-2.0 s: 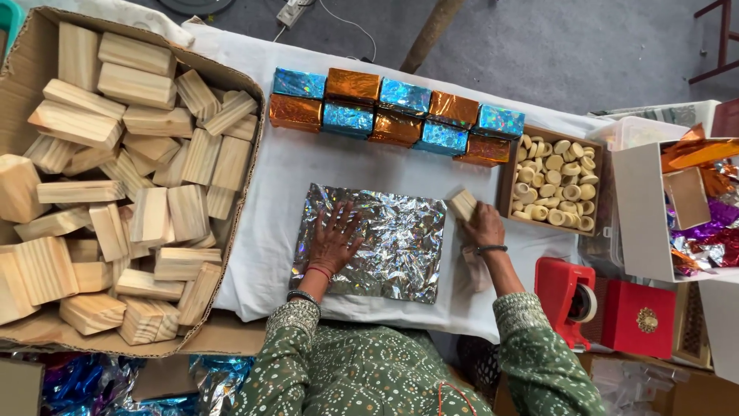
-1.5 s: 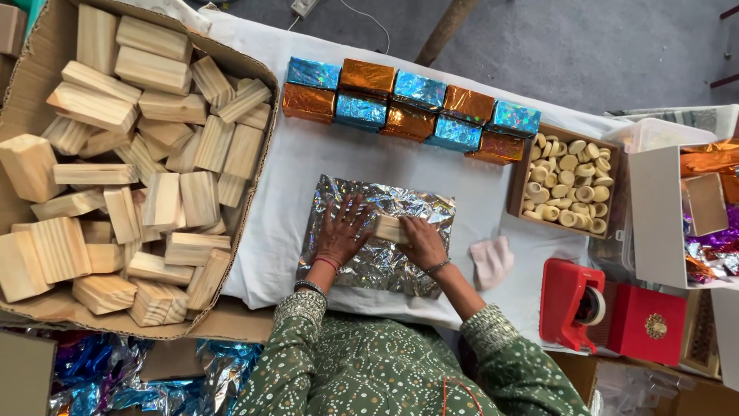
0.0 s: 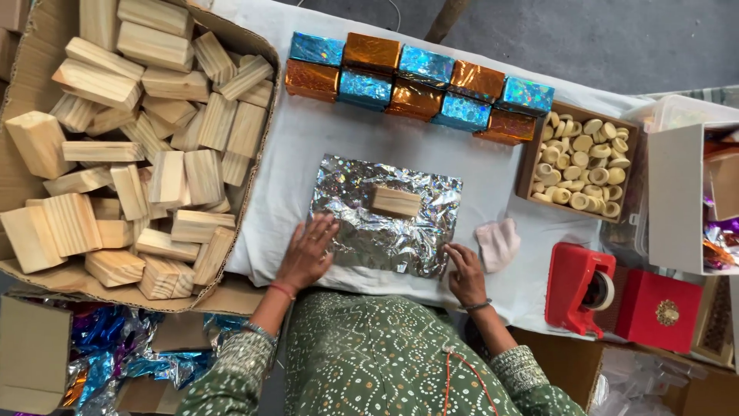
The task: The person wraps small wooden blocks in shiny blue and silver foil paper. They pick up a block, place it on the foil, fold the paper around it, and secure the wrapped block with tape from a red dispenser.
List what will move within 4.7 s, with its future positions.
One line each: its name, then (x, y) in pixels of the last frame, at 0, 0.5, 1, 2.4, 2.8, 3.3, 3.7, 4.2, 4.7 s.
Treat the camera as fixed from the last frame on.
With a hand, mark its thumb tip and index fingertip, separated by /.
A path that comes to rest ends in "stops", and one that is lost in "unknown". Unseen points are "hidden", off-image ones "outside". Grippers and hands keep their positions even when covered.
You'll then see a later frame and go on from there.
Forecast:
left hand: (335, 255)/(337, 225) (320, 268)/(326, 228) (322, 264)/(326, 228) (320, 216)/(313, 220) (320, 212)/(313, 219) (320, 214)/(312, 211) (320, 214)/(310, 216) (385, 261)/(393, 235) (385, 257)/(391, 227)
right hand: (454, 272)/(446, 246) (448, 276)/(440, 251) (441, 270)/(436, 254) (456, 239)/(453, 238) (449, 233)/(451, 236) (446, 234)/(444, 227) (425, 243)/(400, 230) (424, 244)/(401, 230) (472, 252)/(465, 233)

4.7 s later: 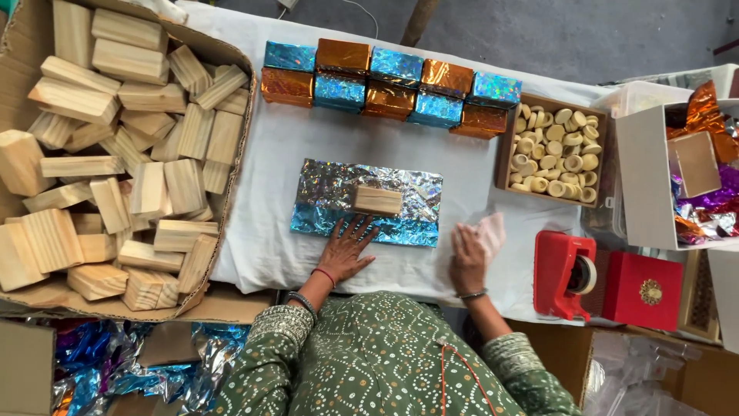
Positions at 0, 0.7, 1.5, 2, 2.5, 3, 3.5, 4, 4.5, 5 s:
left hand: (374, 257)/(378, 227) (358, 249)/(351, 218) (375, 256)/(379, 230) (371, 260)/(375, 230) (372, 257)/(374, 229) (372, 258)/(374, 229) (371, 257)/(374, 228) (374, 257)/(373, 230) (336, 247)/(331, 216) (326, 242)/(328, 217)
right hand: (460, 246)/(452, 228) (376, 251)/(378, 225) (378, 251)/(380, 225) (416, 250)/(427, 222) (432, 233)/(431, 236) (423, 245)/(427, 228) (438, 239)/(436, 246) (369, 253)/(366, 229) (377, 256)/(373, 229) (407, 243)/(398, 230)

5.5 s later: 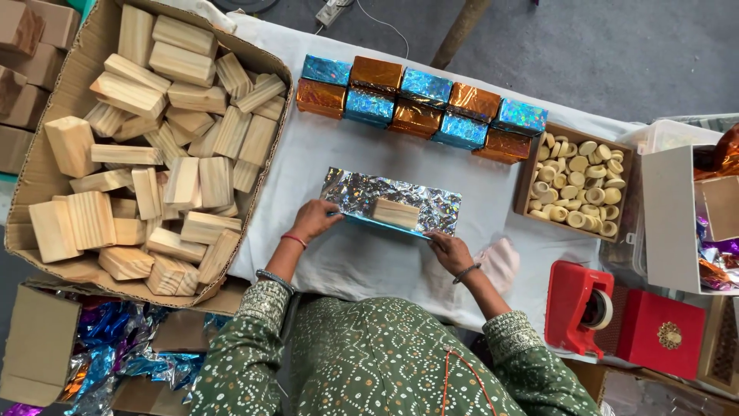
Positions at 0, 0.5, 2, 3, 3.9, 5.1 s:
left hand: (342, 217)/(338, 213) (336, 197)/(329, 196) (396, 245)/(397, 210) (393, 244)/(395, 210) (364, 206)/(361, 200) (399, 243)/(396, 210)
right hand: (429, 242)/(425, 234) (435, 223)/(437, 226) (392, 247)/(396, 223) (403, 213)/(404, 205) (406, 213)/(406, 206) (436, 220)/(440, 208)

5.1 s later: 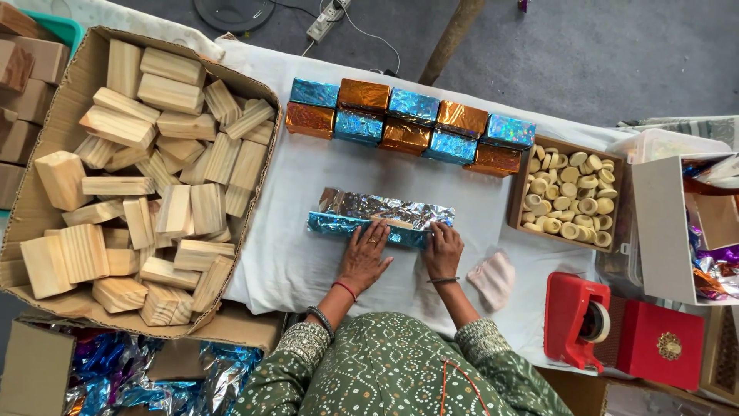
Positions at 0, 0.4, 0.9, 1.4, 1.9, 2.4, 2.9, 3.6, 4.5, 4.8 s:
left hand: (392, 259)/(388, 226) (394, 258)/(388, 226) (393, 259)/(389, 225) (393, 260)/(388, 225) (389, 260)/(387, 225) (391, 260)/(387, 225) (385, 260)/(387, 228) (382, 240)/(380, 216) (376, 233)/(376, 223) (366, 224)/(368, 220)
right hand: (429, 234)/(431, 223) (401, 206)/(400, 192) (396, 214)/(400, 202) (390, 219)/(390, 218) (395, 231)/(392, 214) (404, 227)/(408, 214) (392, 244)/(387, 218) (394, 236)/(395, 220) (396, 231)/(396, 221) (396, 230)/(395, 221)

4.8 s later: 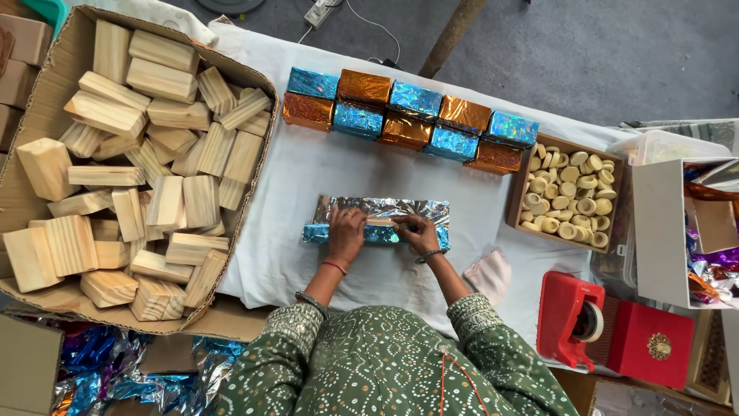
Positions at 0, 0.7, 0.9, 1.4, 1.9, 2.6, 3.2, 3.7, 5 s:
left hand: (364, 221)/(366, 216) (391, 261)/(391, 229) (391, 263)/(391, 230) (390, 262)/(392, 229) (389, 262)/(392, 231) (387, 264)/(391, 232) (386, 263)/(391, 231) (380, 253)/(385, 232) (310, 221)/(315, 221)
right hand: (395, 227)/(393, 218) (424, 225)/(426, 214) (430, 215)/(432, 202) (393, 206)/(392, 194) (388, 208)/(388, 202) (390, 222)/(388, 220) (391, 226)/(388, 222) (395, 238)/(386, 221) (389, 241)/(385, 222)

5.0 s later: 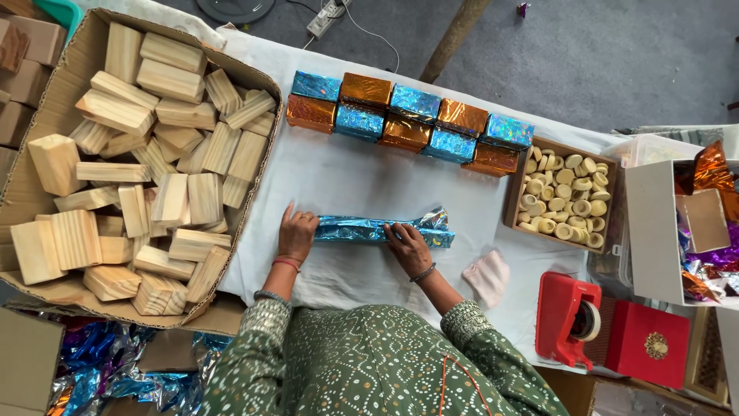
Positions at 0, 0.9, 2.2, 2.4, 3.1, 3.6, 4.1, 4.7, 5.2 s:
left hand: (310, 222)/(315, 223) (373, 238)/(377, 223) (372, 235)/(378, 219) (372, 236)/(378, 219) (371, 235)/(378, 220) (373, 235)/(378, 220) (317, 233)/(314, 224) (336, 223)/(341, 223) (372, 243)/(374, 219)
right hand: (389, 243)/(385, 223) (389, 244)/(385, 223) (441, 230)/(438, 225) (446, 231)/(444, 228) (461, 228)/(457, 218) (389, 248)/(386, 224) stops

